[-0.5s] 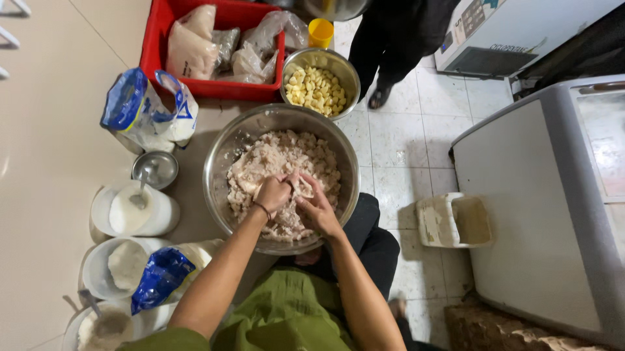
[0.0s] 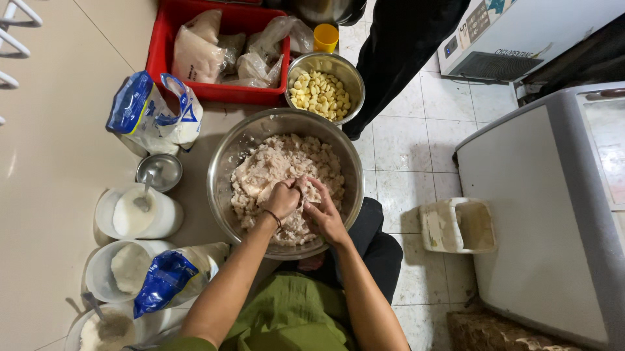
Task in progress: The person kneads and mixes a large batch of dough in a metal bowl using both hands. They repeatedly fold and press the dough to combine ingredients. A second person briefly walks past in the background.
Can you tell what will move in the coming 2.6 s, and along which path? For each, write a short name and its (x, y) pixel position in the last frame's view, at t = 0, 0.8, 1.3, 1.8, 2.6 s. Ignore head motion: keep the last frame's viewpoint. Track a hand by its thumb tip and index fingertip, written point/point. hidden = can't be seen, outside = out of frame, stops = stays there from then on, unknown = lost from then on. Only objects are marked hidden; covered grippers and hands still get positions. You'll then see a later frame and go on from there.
small knife with green handle: hidden hidden hidden (307, 190) (292, 190)
left hand: (302, 181)/(305, 195) (309, 179)/(292, 172) (308, 192)/(305, 170) (289, 184)/(285, 185) (300, 196)/(292, 204)
right hand: (305, 203)/(308, 179) (299, 201)/(307, 174) (302, 204)/(313, 176) (309, 205)/(324, 173) (299, 211)/(312, 177)

